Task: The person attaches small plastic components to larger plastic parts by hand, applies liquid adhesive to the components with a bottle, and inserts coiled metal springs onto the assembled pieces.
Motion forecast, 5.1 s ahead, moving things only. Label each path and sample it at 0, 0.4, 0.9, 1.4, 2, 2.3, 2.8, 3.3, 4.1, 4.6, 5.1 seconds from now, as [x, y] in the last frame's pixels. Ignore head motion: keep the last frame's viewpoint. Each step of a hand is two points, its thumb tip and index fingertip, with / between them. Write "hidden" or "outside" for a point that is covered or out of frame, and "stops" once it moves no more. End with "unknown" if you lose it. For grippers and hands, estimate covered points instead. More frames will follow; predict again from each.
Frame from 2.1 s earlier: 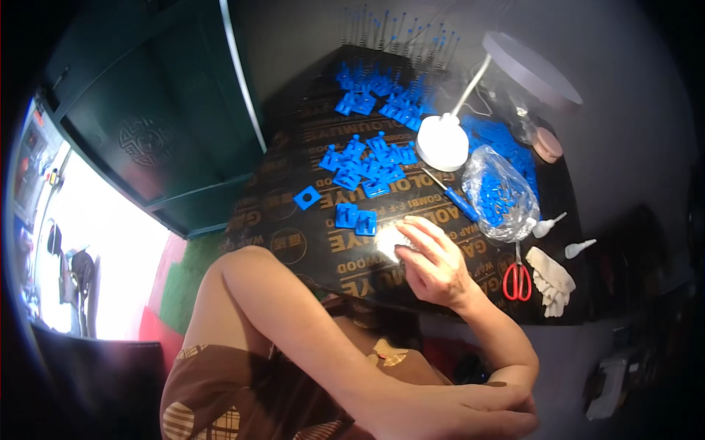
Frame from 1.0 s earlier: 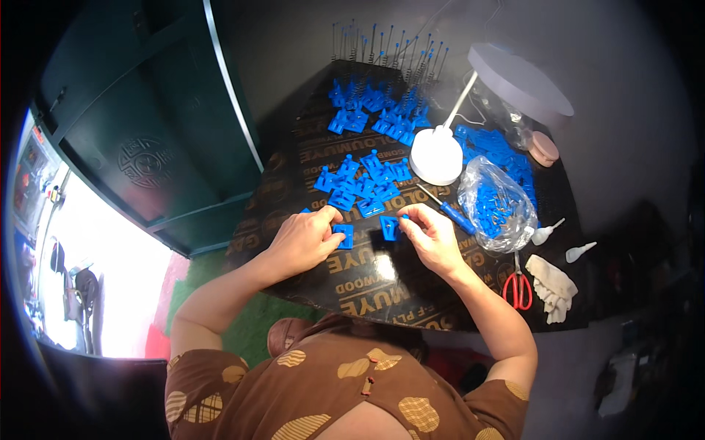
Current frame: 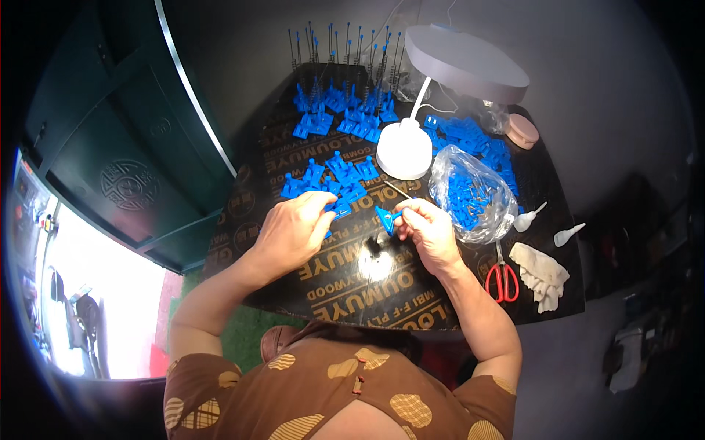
blue plastic base with peg: [386, 220] [392, 224] [374, 237] [369, 233] [374, 238] stops
left hand: [328, 217]/[330, 203] [356, 225]/[362, 213] [372, 253]/[377, 224] [364, 236]/[377, 232] [365, 240]/[377, 246] [363, 245]/[378, 240] [357, 231]/[366, 243] [356, 230]/[366, 246] [359, 235]/[367, 245] [363, 241]/[370, 241] [361, 240]/[371, 241]
right hand: [405, 213]/[396, 208] [414, 213]/[400, 211] [393, 230]/[386, 228] [389, 234]/[383, 221] [389, 229]/[387, 244] [390, 229]/[387, 244] [387, 231]/[386, 249] [387, 233]/[385, 249] [389, 230]/[384, 244] [389, 229]/[381, 241] [389, 230]/[380, 235]

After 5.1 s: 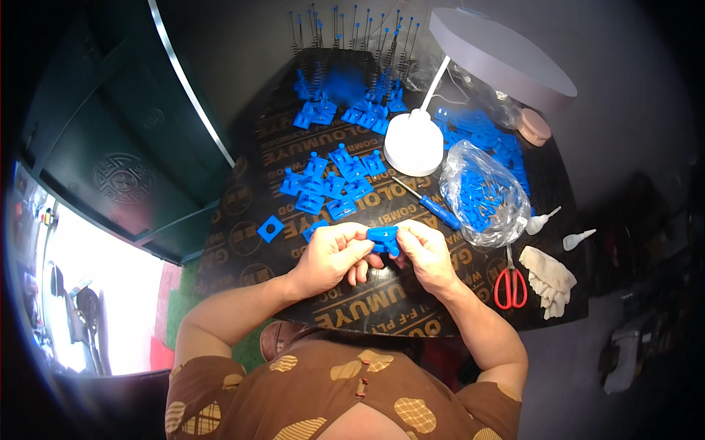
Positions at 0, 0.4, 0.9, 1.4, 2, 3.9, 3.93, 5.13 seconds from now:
blue plastic base with peg: [382, 240] [377, 233] [387, 239] [385, 242] [386, 238] [377, 254] [377, 254] hidden
blue plastic base with peg: [314, 231] [314, 231] [314, 231] [314, 231] [320, 235] [367, 246] [366, 246] [342, 248]
left hand: [368, 242]/[379, 243] [366, 234]/[372, 238] [355, 221]/[360, 226] [286, 162]/[287, 160] [307, 232]/[307, 219] [362, 251]/[376, 239] [362, 252]/[376, 239] [326, 241]/[328, 233]
right hand: [398, 231]/[388, 236] [391, 245]/[398, 221] [398, 234]/[398, 229] [391, 239]/[394, 228] [392, 238]/[393, 218] [372, 272]/[383, 234] [372, 271]/[384, 234] [365, 267]/[376, 233]

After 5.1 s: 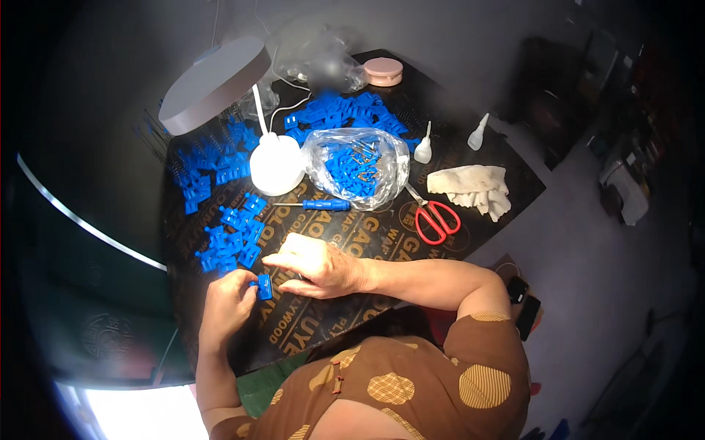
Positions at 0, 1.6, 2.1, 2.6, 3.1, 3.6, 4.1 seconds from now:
black oblong case: hidden hidden [467, 297] [467, 297] [477, 300] [490, 280] [528, 147]
left hand: [254, 288]/[253, 281] [146, 429]/[116, 424] unknown
right hand: [285, 290]/[268, 261] [498, 295]/[481, 283] [655, 336]/[667, 311] unknown

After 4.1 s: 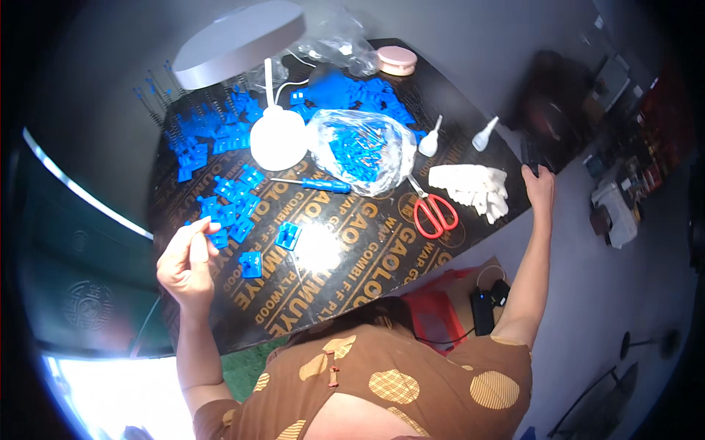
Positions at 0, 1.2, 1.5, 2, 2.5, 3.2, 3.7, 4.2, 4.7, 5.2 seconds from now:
red-handled scissors: [432, 211] [444, 198] [464, 194] [463, 208] stops
blue-handled screwdriver: [315, 184] [315, 184] [315, 184] [306, 186] [293, 181] [258, 174] stops
blue base with coiled spring: hidden hidden hidden hidden hidden hidden hidden hidden [173, 175] [183, 164]
left hand: [197, 236]/[205, 220] [225, 236]/[233, 225] [230, 234]/[236, 225] [229, 227]/[235, 220] [215, 224]/[220, 216] [205, 217]/[210, 211] [221, 233]/[224, 229] [253, 253]/[252, 249] [217, 221]/[215, 212] [214, 177]/[213, 170]
right hand: [526, 167]/[538, 167] [433, 214]/[438, 195] [452, 204]/[458, 188] [342, 197]/[342, 187] [313, 189]/[314, 187] [276, 183]/[274, 167] [311, 215]/[294, 210] [297, 226]/[298, 220] [303, 232]/[299, 217] [305, 233]/[300, 221]

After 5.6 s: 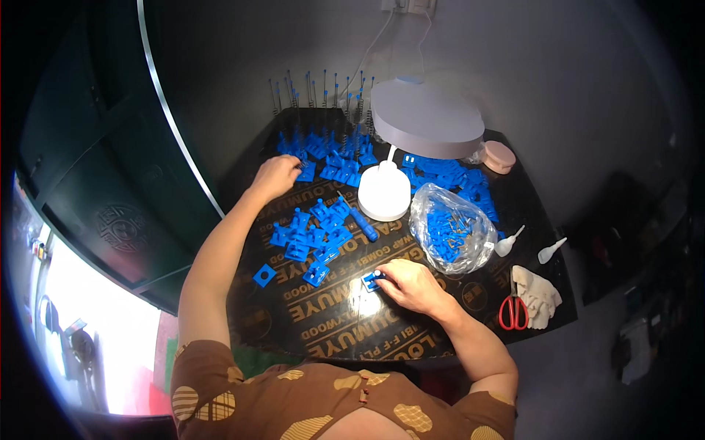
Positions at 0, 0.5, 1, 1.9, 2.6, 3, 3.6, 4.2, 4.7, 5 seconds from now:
blue-handled screwdriver: [359, 219] [359, 219] [359, 219] [359, 219] [359, 219] [359, 219] [359, 219] [356, 215] [344, 209] [339, 209]
blue base with coiled spring: [295, 167] [277, 181] [286, 177] stops
pile of blue plastic bases: [313, 232] [313, 232] [313, 232] [313, 235] [309, 230] [313, 227] [321, 222] [317, 225] [315, 219] [311, 216]
left hand: [298, 172]/[295, 168] [276, 154]/[274, 163] [284, 156]/[282, 159] [309, 287]/[262, 234] [342, 288]/[343, 252] [341, 266]/[342, 244] [308, 250]/[305, 214] [310, 263]/[274, 203] [311, 250]/[283, 196] [308, 244]/[283, 191]

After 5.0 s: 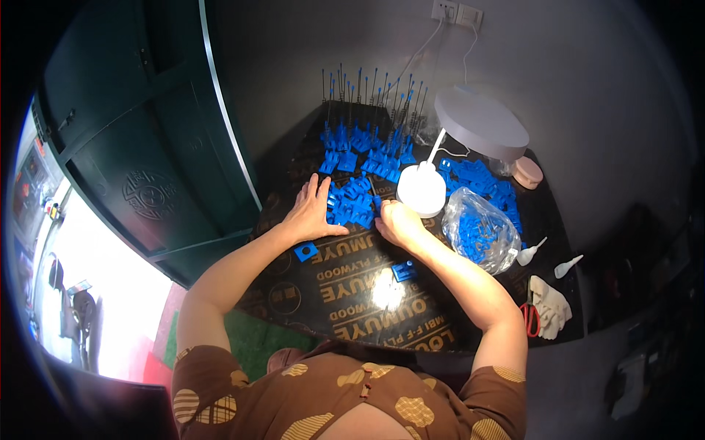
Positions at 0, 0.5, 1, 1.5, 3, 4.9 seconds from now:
blue square plate with hole: [306, 251] [306, 251] [324, 263] [339, 261] hidden [329, 235]
left hand: [342, 231]/[324, 178] [293, 225]/[292, 213] [320, 265]/[315, 254] [332, 266]/[329, 252] [331, 219]/[324, 212] [406, 274]/[407, 266]
right hand: [377, 220]/[385, 212] [411, 225]/[415, 212] [428, 249]/[423, 241] [430, 252]/[425, 245] [489, 195]/[484, 189] [487, 236]/[484, 232]

